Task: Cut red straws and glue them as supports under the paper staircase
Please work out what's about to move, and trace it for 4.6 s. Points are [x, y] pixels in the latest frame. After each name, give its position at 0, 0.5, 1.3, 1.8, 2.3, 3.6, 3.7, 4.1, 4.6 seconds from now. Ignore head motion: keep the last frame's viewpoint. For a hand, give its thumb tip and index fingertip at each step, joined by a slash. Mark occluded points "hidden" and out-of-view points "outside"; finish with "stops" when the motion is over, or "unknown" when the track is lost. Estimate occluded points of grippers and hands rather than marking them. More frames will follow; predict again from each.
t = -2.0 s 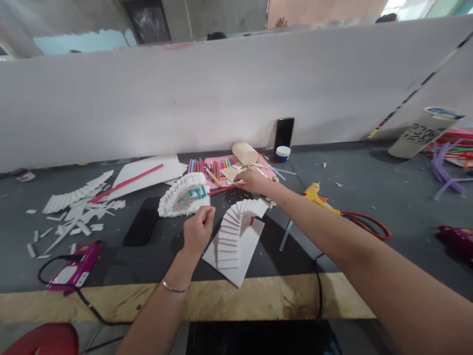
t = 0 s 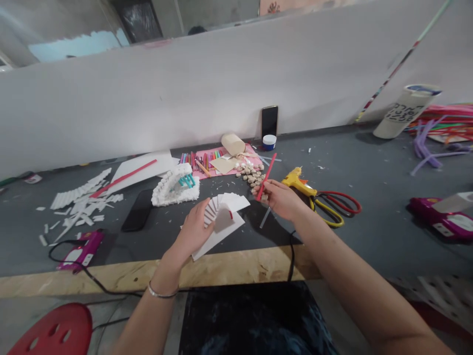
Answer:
long red straw: [267, 177] [260, 164] [268, 186] [275, 143] [265, 187] [249, 203] [249, 204] [247, 205] [255, 211]
left hand: [212, 220]/[210, 199] [209, 224]/[211, 220] [271, 214]/[270, 219] [259, 202]/[267, 212] [276, 216]/[279, 236] [214, 236]/[217, 236] [215, 236]/[218, 236] [218, 236]/[221, 238] [223, 231]/[228, 230]
right hand: [262, 182]/[263, 186] [253, 173]/[257, 176] [267, 193]/[267, 196] [270, 154]/[274, 158] [270, 198]/[271, 202] [252, 214]/[254, 207] [251, 215]/[254, 208] [250, 216]/[253, 212] [254, 220]/[262, 210]

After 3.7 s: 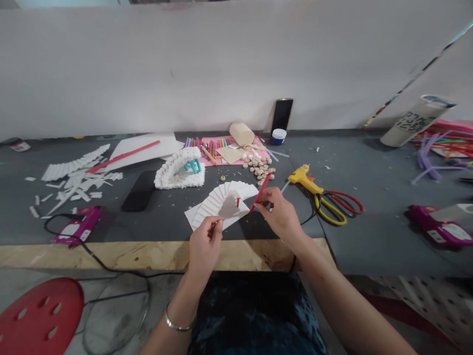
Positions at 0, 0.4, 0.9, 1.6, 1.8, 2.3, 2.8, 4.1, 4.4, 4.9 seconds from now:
white paper staircase on base: [220, 205] [220, 205] [220, 205] [230, 203] [229, 204] [234, 200] [242, 218] [221, 205] [224, 205] [230, 205]
long red straw: [261, 192] [259, 193] [269, 199] [267, 179] [267, 175] [293, 149] [277, 169] [270, 174] [263, 184] [279, 170]
left hand: [221, 221]/[223, 223] [224, 222]/[226, 224] [230, 217]/[234, 218] [224, 200]/[222, 185] [230, 200]/[225, 188] [242, 201]/[237, 194] [248, 218]/[246, 201] [219, 199]/[211, 184] [221, 200]/[216, 184] [232, 210]/[233, 201]
right hand: [258, 205]/[262, 198] [257, 206]/[260, 202] [262, 209]/[270, 201] [264, 190]/[268, 182] [266, 185]/[269, 176] [284, 175]/[291, 158] [277, 190]/[279, 168] [265, 186]/[271, 174] [260, 193]/[262, 184] [276, 185]/[276, 174]

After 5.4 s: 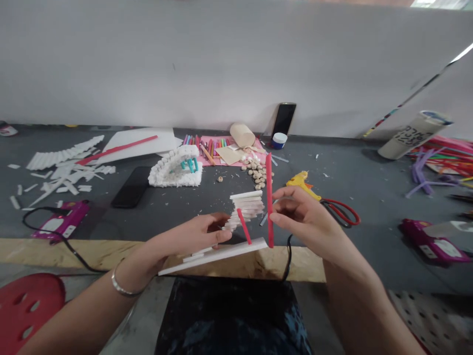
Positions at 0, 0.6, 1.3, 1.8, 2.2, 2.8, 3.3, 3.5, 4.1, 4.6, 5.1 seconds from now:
white paper staircase on base: [231, 233] [230, 234] [232, 236] [231, 216] [233, 188] [236, 191] stops
long red straw: [270, 200] [265, 197] [266, 202] [264, 191] [262, 171] stops
left hand: [230, 234]/[235, 220] [232, 233]/[234, 219] [233, 232]/[231, 217] [233, 216]/[230, 204] [235, 190]/[234, 185] stops
right hand: [272, 214]/[273, 200] [267, 211]/[273, 198] [267, 211]/[272, 198] [263, 199]/[268, 189] [259, 178]/[263, 175] [263, 178]/[266, 173] [262, 180]/[264, 177] stops

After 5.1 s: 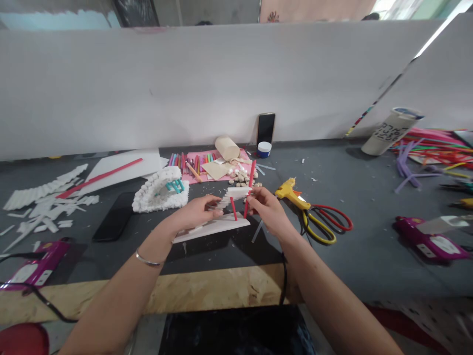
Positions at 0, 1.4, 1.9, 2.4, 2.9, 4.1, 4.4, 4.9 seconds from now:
long red straw: [250, 188] [253, 180] [253, 180] [251, 180] [252, 185] stops

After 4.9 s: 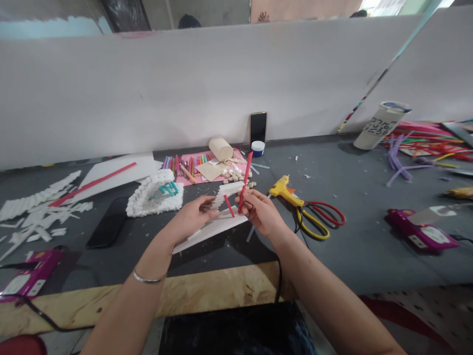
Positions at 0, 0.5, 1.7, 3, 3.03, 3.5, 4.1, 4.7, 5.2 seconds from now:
white paper staircase on base: [221, 212] [221, 213] [222, 212] [213, 217] [213, 217] [199, 221] stops
long red straw: [245, 182] [245, 183] [244, 184] [247, 181] [246, 181] [237, 190] [239, 201] [234, 208] [239, 206]
scissors with red and yellow handles: [317, 216] [317, 216] [317, 216] [317, 216] [317, 216] [317, 216] [317, 216] [320, 217] [311, 231]
left hand: [219, 211]/[215, 199] [219, 212]/[216, 199] [220, 211]/[216, 200] [214, 212]/[207, 195] [214, 211]/[208, 196] [228, 217]/[226, 228] [223, 225]/[220, 238] [231, 231]/[230, 243] [233, 228]/[233, 240]
right hand: [244, 193]/[244, 198] [243, 193]/[246, 198] [241, 195]/[244, 201] [247, 193]/[249, 198] [245, 195]/[247, 200] [227, 218]/[230, 224] [252, 225]/[244, 216] [332, 226]/[328, 217] unknown

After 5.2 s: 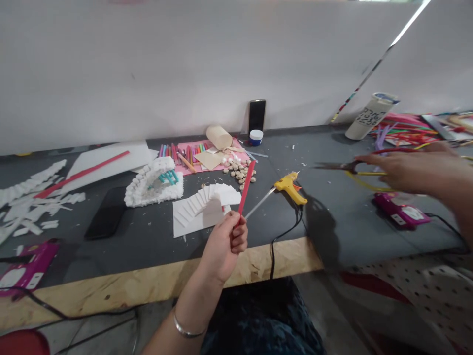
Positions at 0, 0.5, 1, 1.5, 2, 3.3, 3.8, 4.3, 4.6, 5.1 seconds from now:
white paper staircase on base: [202, 208] [202, 208] [202, 208] [202, 208] [202, 208] [202, 208] [202, 208] [202, 208] [202, 208] [212, 206]
long red straw: [246, 189] [254, 191] [257, 196] [264, 200] [277, 193] [274, 184] [252, 169] [231, 155] stops
short red straw piece: hidden hidden hidden hidden hidden hidden [267, 196] [271, 209] [262, 214] [249, 209]
scissors with red and yellow handles: [309, 213] [300, 230] [286, 255] [288, 256] [294, 244] [290, 214] [294, 197] [305, 182] [311, 190] [311, 190]
left hand: [242, 211]/[241, 223] [246, 212]/[243, 226] [245, 222]/[243, 233] [253, 223]/[251, 233] [261, 212]/[258, 222] [265, 194]/[263, 202] [270, 191]/[267, 202] [273, 210]/[273, 214] [262, 217]/[263, 216] [212, 213]/[208, 193]

